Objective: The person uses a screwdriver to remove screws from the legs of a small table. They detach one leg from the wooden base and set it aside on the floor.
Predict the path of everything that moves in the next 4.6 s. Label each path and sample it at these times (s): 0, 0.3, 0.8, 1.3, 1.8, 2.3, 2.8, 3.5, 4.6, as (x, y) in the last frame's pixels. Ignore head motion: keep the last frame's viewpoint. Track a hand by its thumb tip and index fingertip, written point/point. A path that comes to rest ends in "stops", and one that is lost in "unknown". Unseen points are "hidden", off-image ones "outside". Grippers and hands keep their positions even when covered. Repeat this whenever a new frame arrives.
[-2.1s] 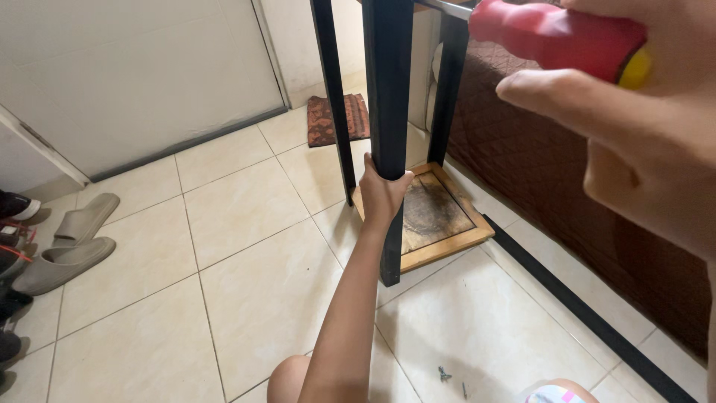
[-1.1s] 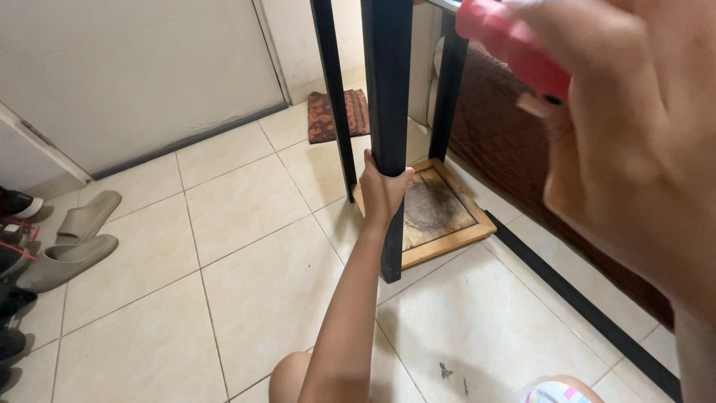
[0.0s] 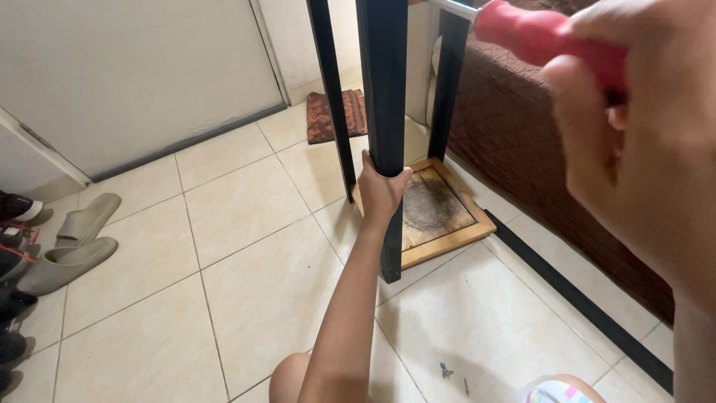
red and yellow screwdriver: (537, 36) (535, 50) (534, 28) (539, 45) (535, 43) (570, 35) (536, 47) (540, 41) (553, 34)
right hand: (555, 110)/(554, 74) (552, 110)/(515, 100) (574, 100)/(574, 61) (551, 101)/(567, 51) (549, 99)/(580, 64) (563, 89)/(613, 36) (554, 117)/(516, 108) (531, 121)/(579, 57) (541, 111)/(578, 41)

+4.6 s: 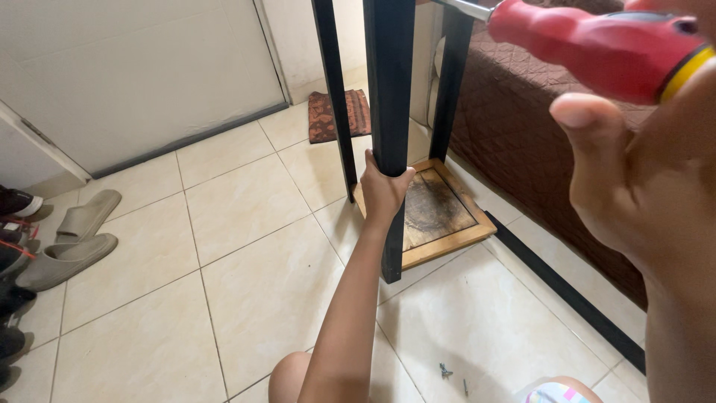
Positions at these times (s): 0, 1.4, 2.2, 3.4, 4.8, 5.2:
red and yellow screwdriver: (565, 37) (573, 27) (551, 41) (522, 66) (538, 59) (539, 57)
left hand: (412, 169)/(378, 149) (414, 169)/(377, 149) (412, 168)/(378, 149) (419, 169)/(379, 152) (481, 73)/(530, 51) (499, 76)/(528, 79)
right hand: (551, 113)/(590, 44) (619, 67)/(621, 33) (604, 101)/(563, 73) (540, 124)/(537, 109) (582, 135)/(635, 103) (607, 125)/(620, 80)

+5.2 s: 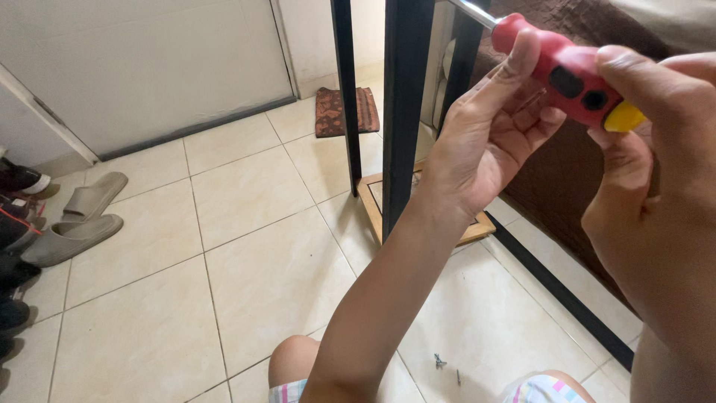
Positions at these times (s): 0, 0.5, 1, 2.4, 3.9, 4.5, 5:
red and yellow screwdriver: (546, 58) (545, 63) (544, 48) (540, 62) (544, 58) (533, 77) (534, 80)
left hand: (507, 75)/(534, 80) (502, 71)/(522, 60) (490, 55)/(522, 40) (489, 66)/(524, 46) (486, 60)/(524, 57) (488, 63)/(502, 36) (493, 61)/(516, 44)
right hand: (606, 123)/(620, 81) (593, 149)/(634, 103) (570, 130)/(607, 73) (575, 137)/(596, 97) (585, 133)/(604, 83) (541, 129)/(610, 63) (586, 149)/(529, 118)

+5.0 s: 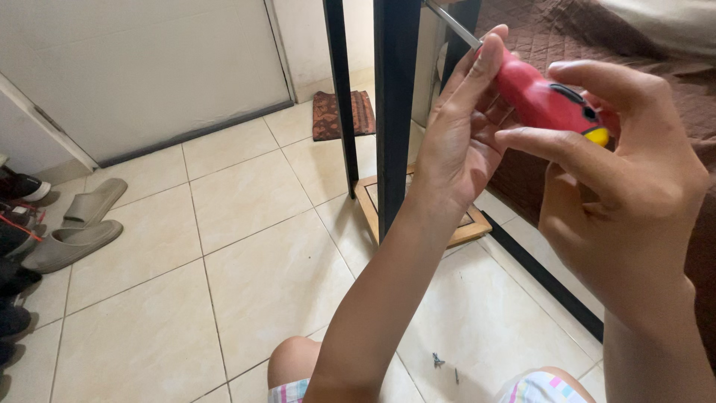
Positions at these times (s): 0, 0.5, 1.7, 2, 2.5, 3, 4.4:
red and yellow screwdriver: (519, 83) (520, 64) (515, 72) (518, 73) (510, 73) (516, 73) (575, 95)
left hand: (480, 64)/(503, 48) (466, 55)/(488, 29) (477, 69)/(497, 47) (483, 71)/(501, 42) (466, 67)/(493, 46) (471, 72)/(493, 37) outside
right hand: (569, 150)/(513, 120) (552, 136)/(603, 84) (551, 141)/(549, 107) (545, 128)/(592, 84) (531, 148)/(531, 114) (551, 136)/(569, 100) (605, 154)/(639, 120)

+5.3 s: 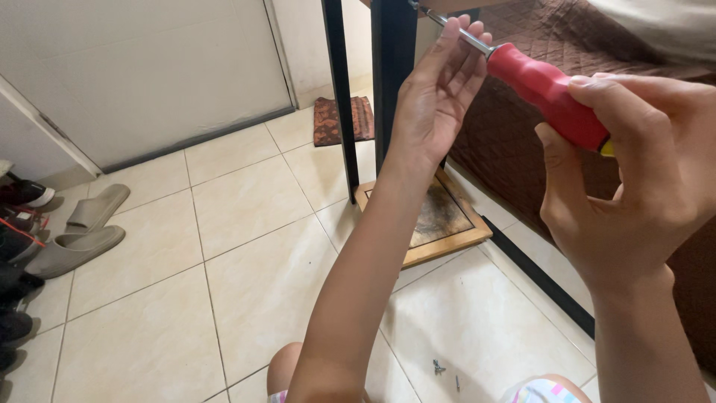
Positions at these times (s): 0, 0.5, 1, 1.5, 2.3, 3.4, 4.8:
red and yellow screwdriver: (521, 73) (513, 79) (517, 75) (514, 75) (518, 69) (517, 84) (506, 81)
left hand: (448, 38)/(466, 27) (445, 39)/(459, 26) (447, 36)/(462, 22) (445, 35)/(462, 23) (451, 43)/(475, 33) (492, 90)/(508, 83) (477, 87)/(507, 79)
right hand: (565, 147)/(583, 114) (541, 137)/(563, 108) (555, 148)/(575, 115) (552, 144)/(566, 113) (573, 132)/(539, 117) (561, 154)/(529, 145) (527, 138)/(568, 99)

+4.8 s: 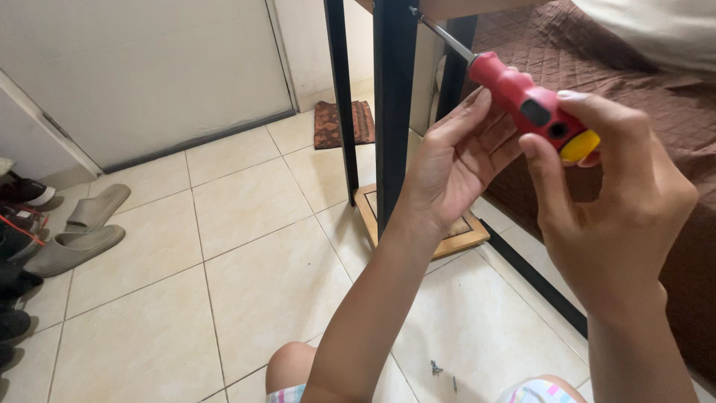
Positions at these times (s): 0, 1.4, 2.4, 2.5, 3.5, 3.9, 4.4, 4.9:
left hand: (477, 92)/(507, 84) (468, 91)/(499, 73) (468, 87)/(503, 76) (469, 85)/(500, 78) (465, 88)/(490, 82) (467, 87)/(493, 65) (462, 76)/(485, 77) (465, 82)/(491, 59)
right hand: (526, 143)/(566, 105) (506, 155)/(555, 102) (526, 148)/(530, 121) (532, 154)/(509, 135) (517, 166)/(546, 128) (510, 132)/(551, 93) (532, 131)/(513, 124) (509, 141)/(561, 106)

